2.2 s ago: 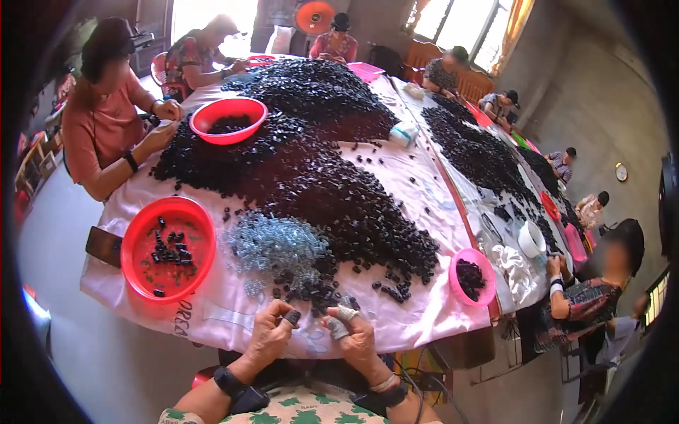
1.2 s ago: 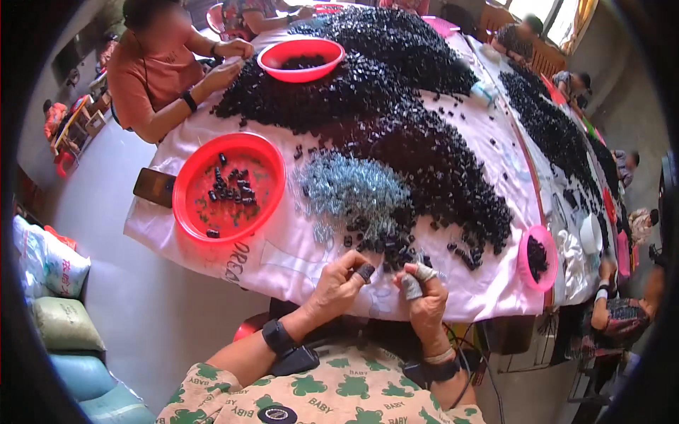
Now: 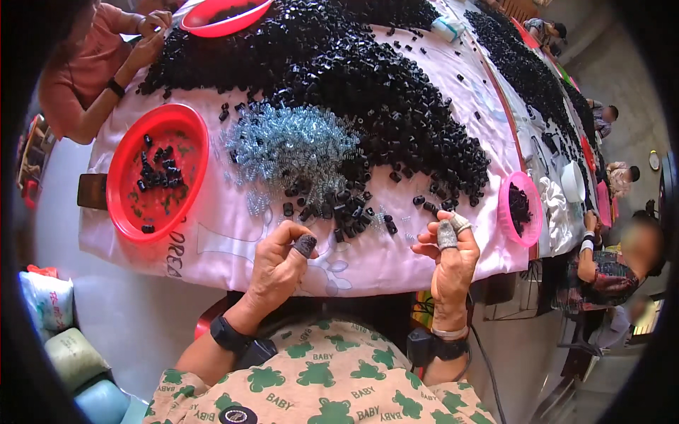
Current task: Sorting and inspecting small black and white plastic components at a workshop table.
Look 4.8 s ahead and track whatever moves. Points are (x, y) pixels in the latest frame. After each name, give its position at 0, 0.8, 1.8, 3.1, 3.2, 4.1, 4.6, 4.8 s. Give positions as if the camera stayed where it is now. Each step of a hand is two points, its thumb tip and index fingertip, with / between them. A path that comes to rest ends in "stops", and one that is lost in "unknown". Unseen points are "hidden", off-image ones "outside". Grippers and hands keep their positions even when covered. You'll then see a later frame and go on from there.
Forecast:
small black plastic cap: (312, 240) (312, 242) (335, 261) (344, 258) (343, 256) (321, 241) (317, 240) (312, 237)
left hand: (309, 240)/(311, 243) (309, 242)/(311, 243) (331, 266)/(338, 252) (332, 266)/(345, 250) (330, 268)/(344, 252) (318, 247)/(318, 232) (310, 247)/(317, 234) (308, 243)/(311, 230)
right hand: (443, 225)/(440, 215) (436, 226)/(434, 209) (376, 260)/(409, 223) (355, 272)/(348, 252) (356, 271)/(350, 252) (373, 247)/(380, 233) (367, 253)/(370, 237) (426, 232)/(428, 225)

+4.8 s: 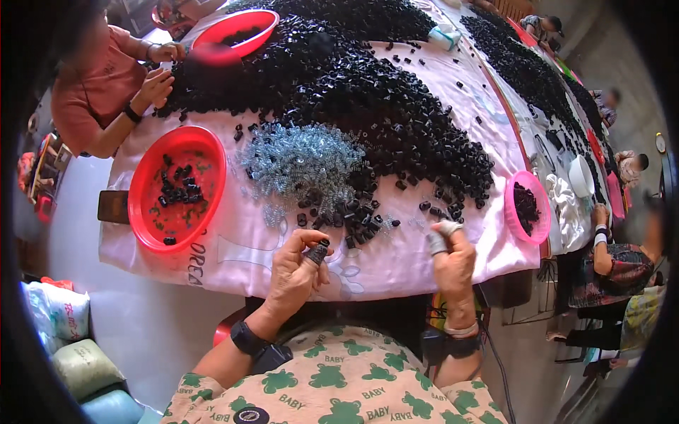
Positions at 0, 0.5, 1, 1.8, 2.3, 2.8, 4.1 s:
small black plastic cap: (325, 244) (327, 246) (331, 243) (332, 251) (349, 262) (359, 269) (334, 251)
left hand: (321, 250)/(323, 238) (321, 254)/(328, 241) (324, 249)/(331, 236) (325, 261)/(333, 240) (338, 266)/(346, 256) (349, 275)/(357, 265) (329, 259)/(337, 249)
right hand: (433, 235)/(435, 228) (440, 238)/(432, 219) (418, 239)/(420, 229) (430, 249)/(425, 235) (422, 244)/(421, 232) (368, 268)/(365, 252) (407, 248)/(399, 232)

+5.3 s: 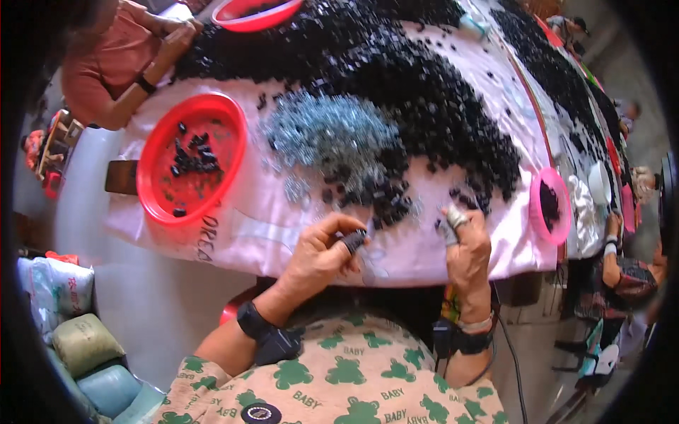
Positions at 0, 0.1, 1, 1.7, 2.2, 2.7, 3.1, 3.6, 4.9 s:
small black plastic cap: (362, 233) (364, 236) (373, 228) (374, 227) (375, 228) (374, 228) (375, 229) (373, 233) (390, 256)
left hand: (356, 242)/(364, 233) (358, 241)/(366, 233) (365, 235)/(375, 222) (363, 238)/(376, 222) (362, 237)/(376, 223) (364, 237)/(377, 224) (368, 237)/(378, 226) (362, 241)/(376, 228) (376, 264)/(392, 255)
right hand: (458, 236)/(448, 216) (451, 237)/(440, 224) (450, 238)/(445, 227) (454, 235)/(454, 227) (449, 226)/(451, 221) (440, 225)/(432, 227) (434, 228)/(431, 220) (431, 231)/(433, 224) (398, 259)/(397, 244)

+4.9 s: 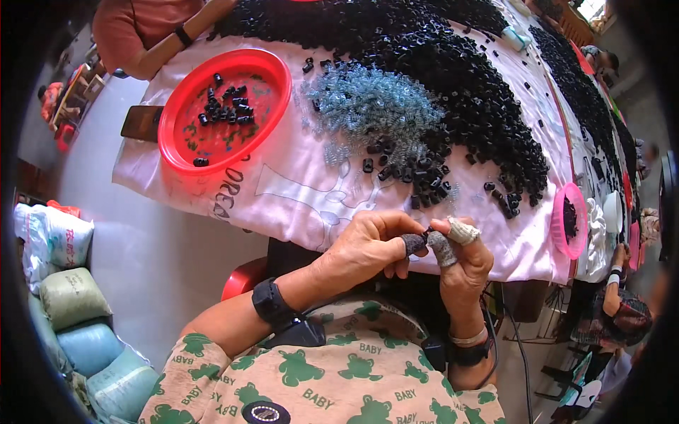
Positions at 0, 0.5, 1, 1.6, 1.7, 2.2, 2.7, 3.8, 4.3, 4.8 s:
small black plastic cap: (425, 236) (423, 232) (420, 239) (422, 235) (419, 240) (420, 238) (415, 236) (428, 245) (437, 244) (428, 252)
left hand: (410, 243)/(426, 236) (413, 236)/(423, 238) (406, 244)/(417, 238) (411, 237)/(422, 233) (409, 239)/(417, 236) (410, 242)/(414, 244) (402, 239)/(414, 236) (412, 242)/(429, 238) (416, 245)/(422, 246) (414, 252)/(420, 253)
right hand: (433, 241)/(436, 224) (417, 252)/(427, 222) (415, 251)/(424, 225) (420, 251)/(429, 220) (419, 253)/(426, 224) (421, 253)/(428, 224) (414, 247)/(419, 221) (405, 261)/(428, 231) (416, 251)/(437, 227) (412, 262)/(428, 240)

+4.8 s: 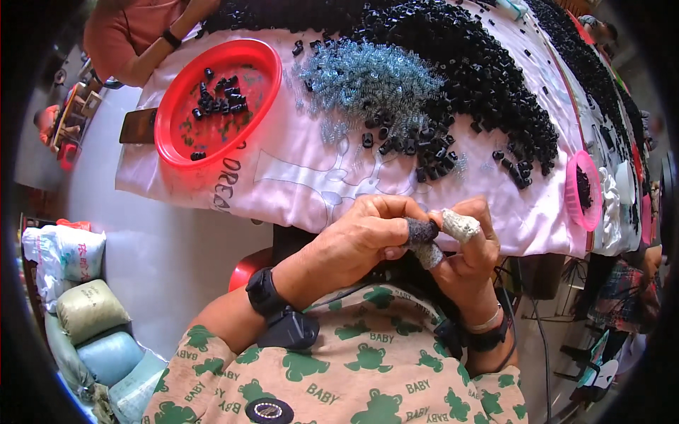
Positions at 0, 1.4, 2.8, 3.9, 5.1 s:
small black plastic cap: (434, 226) (441, 217) (179, 100) stops
small black plastic cap: (498, 156) (498, 156) (498, 156) (491, 173) (419, 194)
left hand: (421, 228)/(427, 229) (419, 225)/(430, 222) (351, 164)/(361, 169) (404, 202)/(410, 205) (403, 216)/(414, 192)
right hand: (420, 240)/(435, 215) (426, 234)/(439, 212) (524, 190)/(526, 178) (490, 191)/(498, 173) (422, 219)/(439, 169)

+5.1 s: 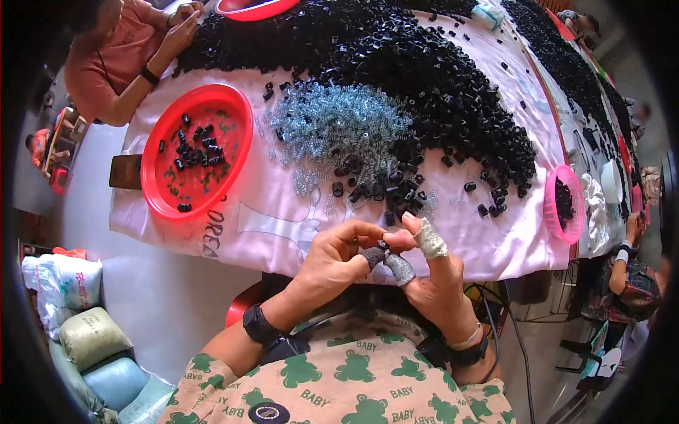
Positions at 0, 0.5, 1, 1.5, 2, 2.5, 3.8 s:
left hand: (374, 259)/(384, 235) (368, 246)/(376, 233) (370, 252)/(382, 234) (368, 251)/(382, 231) (369, 253)/(381, 239) (371, 241)/(381, 230) (364, 265)/(389, 248)
right hand: (392, 260)/(404, 218) (477, 219)/(473, 199) (464, 216)/(468, 211) (453, 218)/(460, 211) (426, 235)/(432, 222) (419, 238)/(425, 222) (394, 265)/(393, 245)

